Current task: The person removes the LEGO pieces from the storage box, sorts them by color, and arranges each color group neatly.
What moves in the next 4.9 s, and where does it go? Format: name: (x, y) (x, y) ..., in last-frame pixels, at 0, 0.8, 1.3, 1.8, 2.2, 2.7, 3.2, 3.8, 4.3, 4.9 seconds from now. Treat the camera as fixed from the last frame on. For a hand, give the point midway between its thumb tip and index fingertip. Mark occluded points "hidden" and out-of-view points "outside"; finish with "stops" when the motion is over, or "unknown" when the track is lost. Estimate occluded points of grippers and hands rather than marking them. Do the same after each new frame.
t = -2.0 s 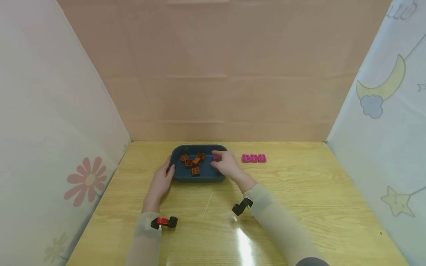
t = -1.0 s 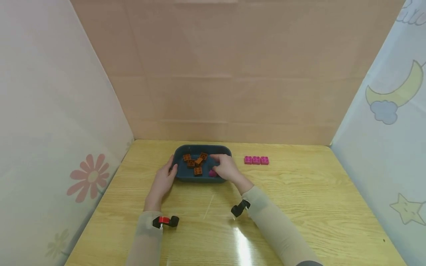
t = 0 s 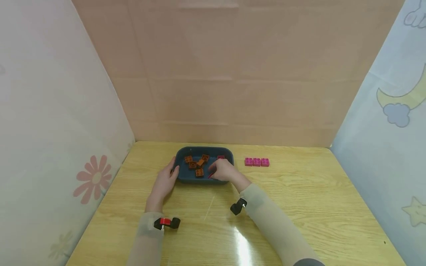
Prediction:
pink square LEGO brick: (212, 173) (211, 172) (210, 171) (208, 167) (213, 163) (225, 165) (253, 162) (274, 163) stops
right hand: (212, 176) (210, 176) (210, 173) (208, 168) (214, 165) (227, 167) (257, 164) (279, 163) stops

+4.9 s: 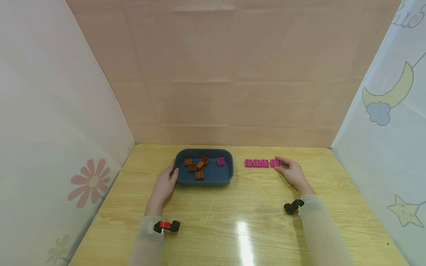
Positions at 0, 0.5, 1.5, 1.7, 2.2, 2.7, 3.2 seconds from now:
right hand: (280, 162) (280, 162) (280, 163) (281, 163) (285, 161) (281, 154) (235, 153)

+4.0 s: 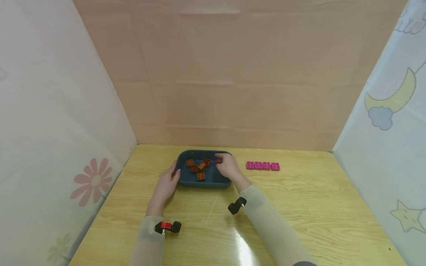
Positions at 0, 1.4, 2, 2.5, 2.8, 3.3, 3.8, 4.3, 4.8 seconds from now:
pink square LEGO brick: (218, 160) (210, 161) (214, 157) (222, 159) (231, 160) (248, 162) (271, 163) (285, 164) (286, 166)
right hand: (218, 160) (210, 162) (215, 158) (225, 161) (234, 160) (253, 162) (277, 163) (292, 164) (292, 165)

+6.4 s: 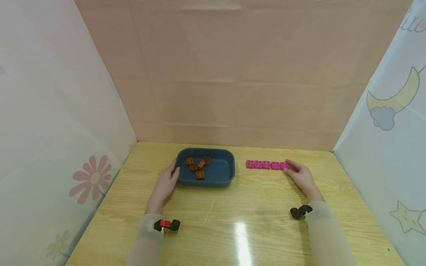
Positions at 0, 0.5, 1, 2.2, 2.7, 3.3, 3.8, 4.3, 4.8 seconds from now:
right hand: (290, 165) (294, 165) (301, 159) (213, 161) (205, 171) (204, 176) stops

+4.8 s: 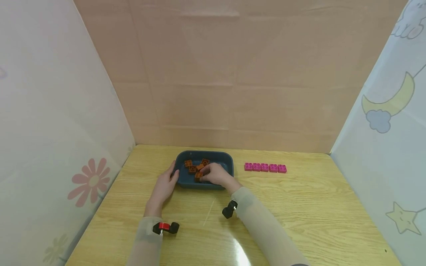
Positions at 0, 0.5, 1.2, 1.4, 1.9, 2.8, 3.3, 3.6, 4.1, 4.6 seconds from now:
orange-brown square LEGO brick: (198, 176) (198, 169) (205, 158) (212, 158) (238, 164) (251, 172) (250, 177) stops
right hand: (201, 177) (201, 171) (210, 160) (217, 160) (243, 166) (257, 174) (256, 178) stops

